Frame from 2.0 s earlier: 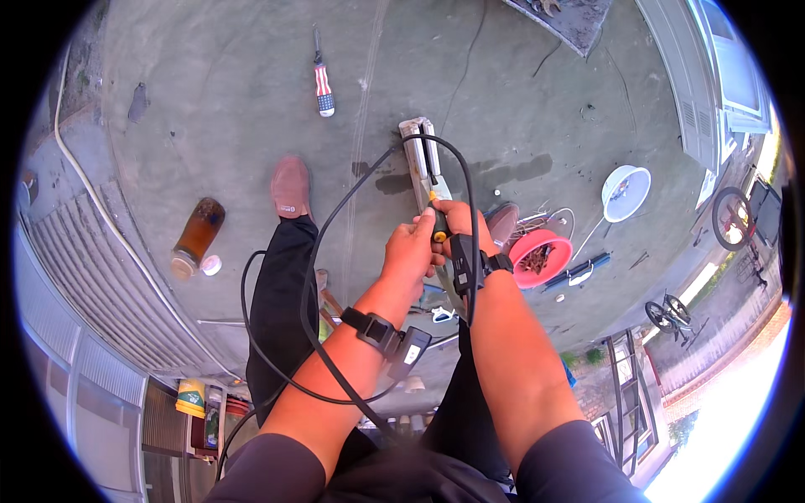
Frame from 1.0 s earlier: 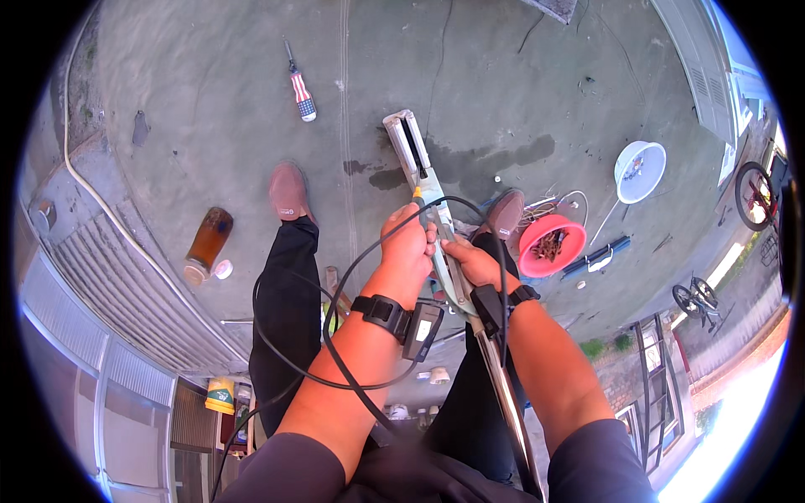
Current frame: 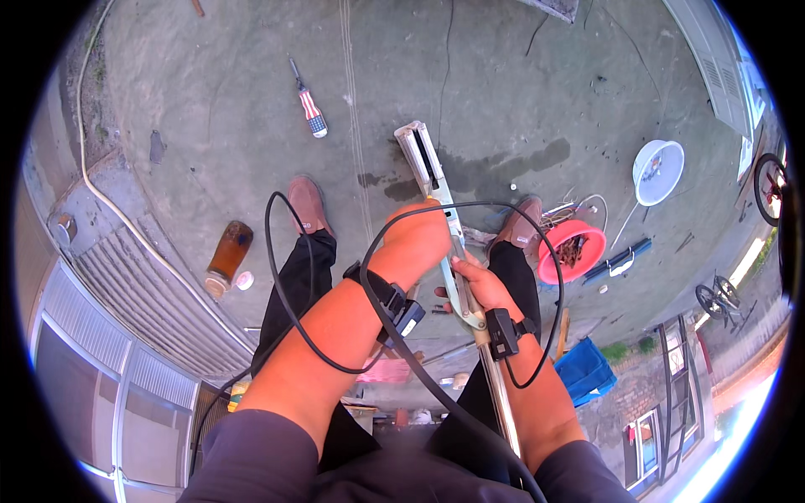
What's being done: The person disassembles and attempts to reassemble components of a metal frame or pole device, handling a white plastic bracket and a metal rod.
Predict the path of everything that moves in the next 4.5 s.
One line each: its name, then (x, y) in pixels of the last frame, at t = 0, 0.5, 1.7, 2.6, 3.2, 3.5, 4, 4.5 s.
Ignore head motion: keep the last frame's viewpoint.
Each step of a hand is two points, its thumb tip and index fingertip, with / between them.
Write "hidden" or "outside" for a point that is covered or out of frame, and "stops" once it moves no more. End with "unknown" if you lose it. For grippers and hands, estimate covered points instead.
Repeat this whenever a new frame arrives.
sponge mop with metal pole and light blue wringer: (479, 329) (481, 335) (484, 351) (504, 438) (500, 446) (504, 410) (506, 379) (517, 404)
green and yellow screwdriver: (431, 201) (428, 212) (409, 244) (306, 239) (309, 176) stops
left hand: (436, 228)/(432, 217) (449, 220)/(440, 220) (416, 262)/(410, 256) (343, 253)/(343, 252) (465, 362)/(492, 339) (445, 296)/(468, 291) (369, 274)/(396, 289) (346, 307)/(384, 325)
right hand: (454, 259)/(446, 248) (453, 265)/(446, 252) (450, 289)/(446, 273) (477, 423)/(477, 361) (470, 423)/(481, 349) (506, 481)/(504, 440) (510, 466)/(517, 456) (523, 471)/(529, 461)

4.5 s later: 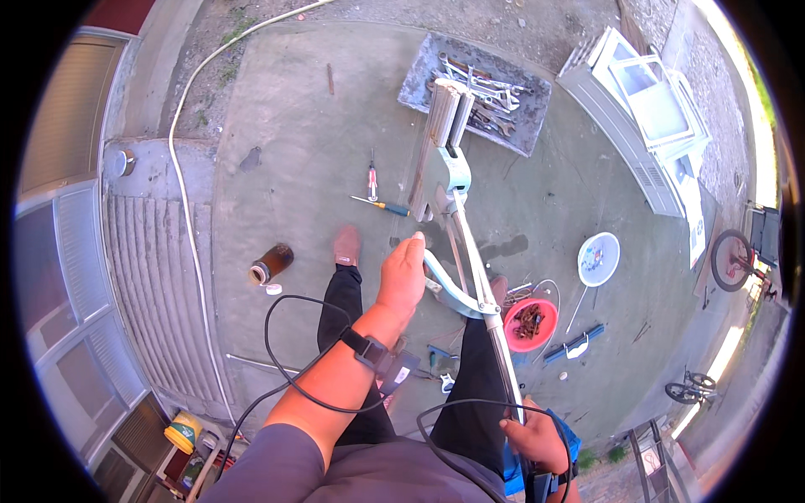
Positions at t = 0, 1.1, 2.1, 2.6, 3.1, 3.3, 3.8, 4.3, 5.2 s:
sponge mop with metal pole and light blue wringer: (491, 316) outside outside outside outside outside outside outside (191, 10)
left hand: (415, 235)/(424, 258) outside outside outside outside outside outside outside outside
right hand: (503, 424)/(506, 419) outside outside outside outside outside outside outside outside

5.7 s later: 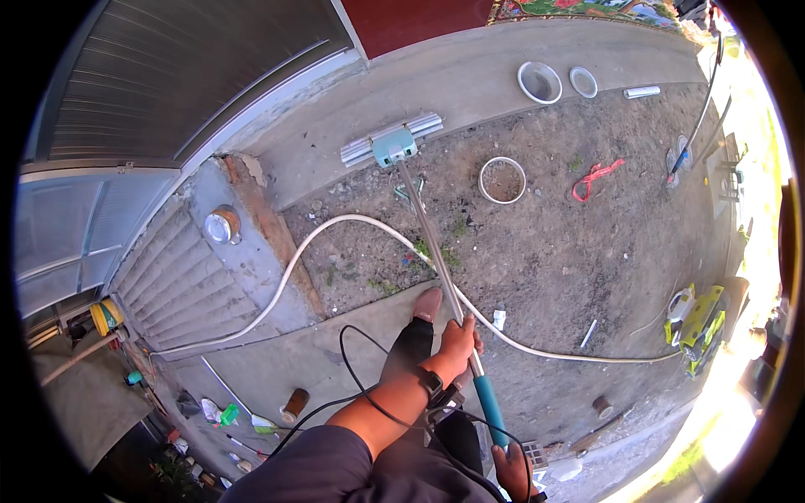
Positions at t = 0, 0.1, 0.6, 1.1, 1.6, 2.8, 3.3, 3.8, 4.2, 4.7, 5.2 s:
sponge mop with metal pole and light blue wringer: (428, 234) (430, 234) (424, 220) (425, 228) (427, 230) (424, 227) (440, 247) (458, 268) (457, 277) (456, 260) (447, 261)
left hand: (471, 315)/(469, 327) (474, 317)/(472, 330) (467, 297)/(465, 309) (471, 316)/(468, 328) (474, 316)/(471, 330) (459, 291)/(459, 301) (425, 242)/(432, 255) (420, 245)/(427, 258) (423, 262)/(431, 274) (416, 243)/(424, 255) (418, 252)/(423, 265)
right hand: (495, 449)/(506, 457) (497, 451)/(507, 459) (495, 436)/(505, 444) (493, 449)/(503, 456) (496, 450)/(505, 459) (486, 446)/(498, 451) (489, 476)/(494, 451) (494, 481)/(493, 460) (490, 490)/(489, 472) (487, 478)/(486, 456) (478, 477)/(482, 456)

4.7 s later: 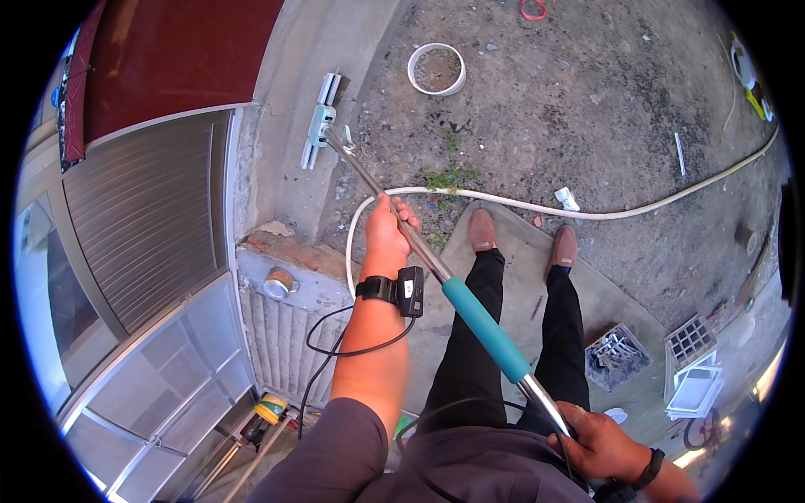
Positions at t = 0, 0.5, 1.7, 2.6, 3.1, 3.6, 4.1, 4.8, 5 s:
sponge mop with metal pole and light blue wringer: (377, 191) (382, 196) (669, 353) (683, 441) hidden hidden hidden hidden hidden
left hand: (380, 194)/(394, 200) (391, 201)/(405, 208) (695, 350)/(686, 323) unknown
right hand: (549, 445)/(552, 409) (557, 437)/(563, 404) (689, 401)/(715, 277) (676, 437)/(687, 403) (691, 427)/(705, 410) (700, 390)/(718, 354) (704, 380)/(723, 343) (711, 369)/(730, 353) (713, 375)/(730, 364)

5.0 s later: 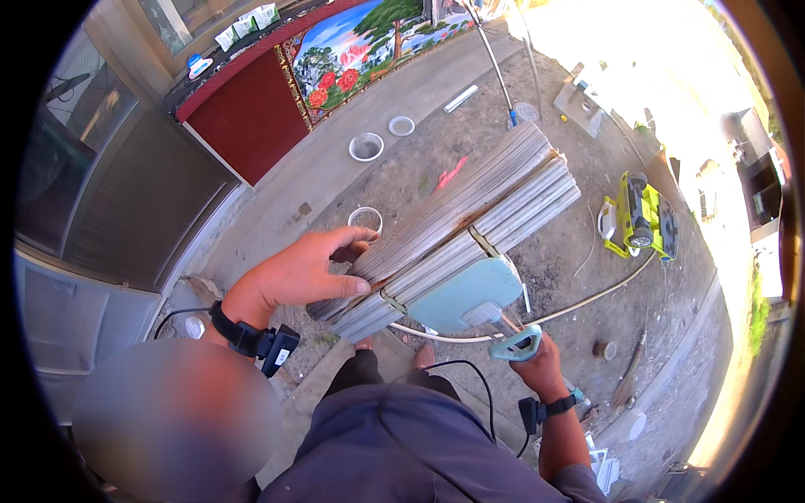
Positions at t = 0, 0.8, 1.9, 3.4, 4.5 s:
sponge mop with metal pole and light blue wringer: (528, 346) (547, 344) (560, 336) (284, 152) (276, 181)
left hand: (366, 284)/(376, 240) (379, 266)/(385, 229) (351, 307)/(346, 280) (289, 366)/(290, 367) (335, 328)/(340, 332)
right hand: (513, 356)/(521, 344) (512, 345)/(522, 328) (543, 334)/(550, 321) (296, 169)/(292, 169) (283, 193)/(282, 193)

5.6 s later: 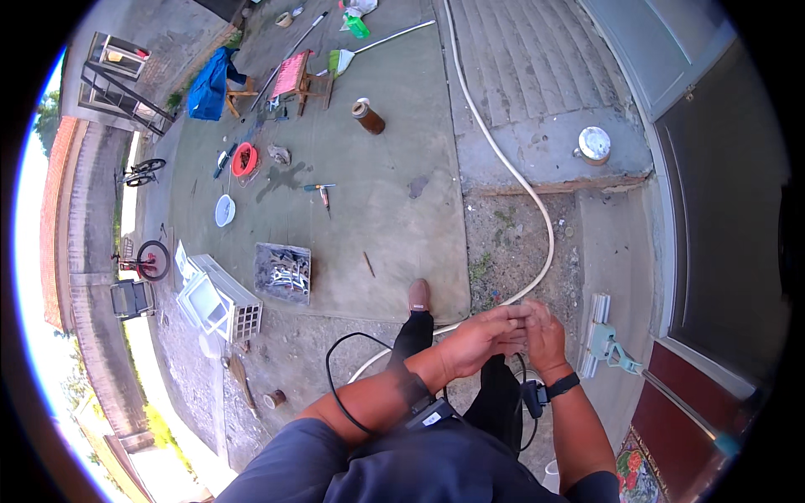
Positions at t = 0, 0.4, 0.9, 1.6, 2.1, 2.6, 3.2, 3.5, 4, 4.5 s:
left hand: (513, 317)/(528, 318) (344, 268)/(348, 261) (303, 287)/(307, 288) (281, 224)/(287, 230) (251, 185)/(258, 192) (233, 159)/(238, 167) (215, 142)/(221, 150) (213, 136)/(219, 143) (230, 119)/(236, 126) (255, 111)/(261, 116)
right hand: (523, 318)/(523, 304) (425, 235)/(437, 221) (446, 153)/(456, 139) (375, 92)/(386, 89) (333, 75)/(347, 75) (298, 59)/(309, 60) (260, 61)/(270, 60) (246, 59)/(254, 59) (247, 69)/(253, 69) (276, 90)/(279, 91)

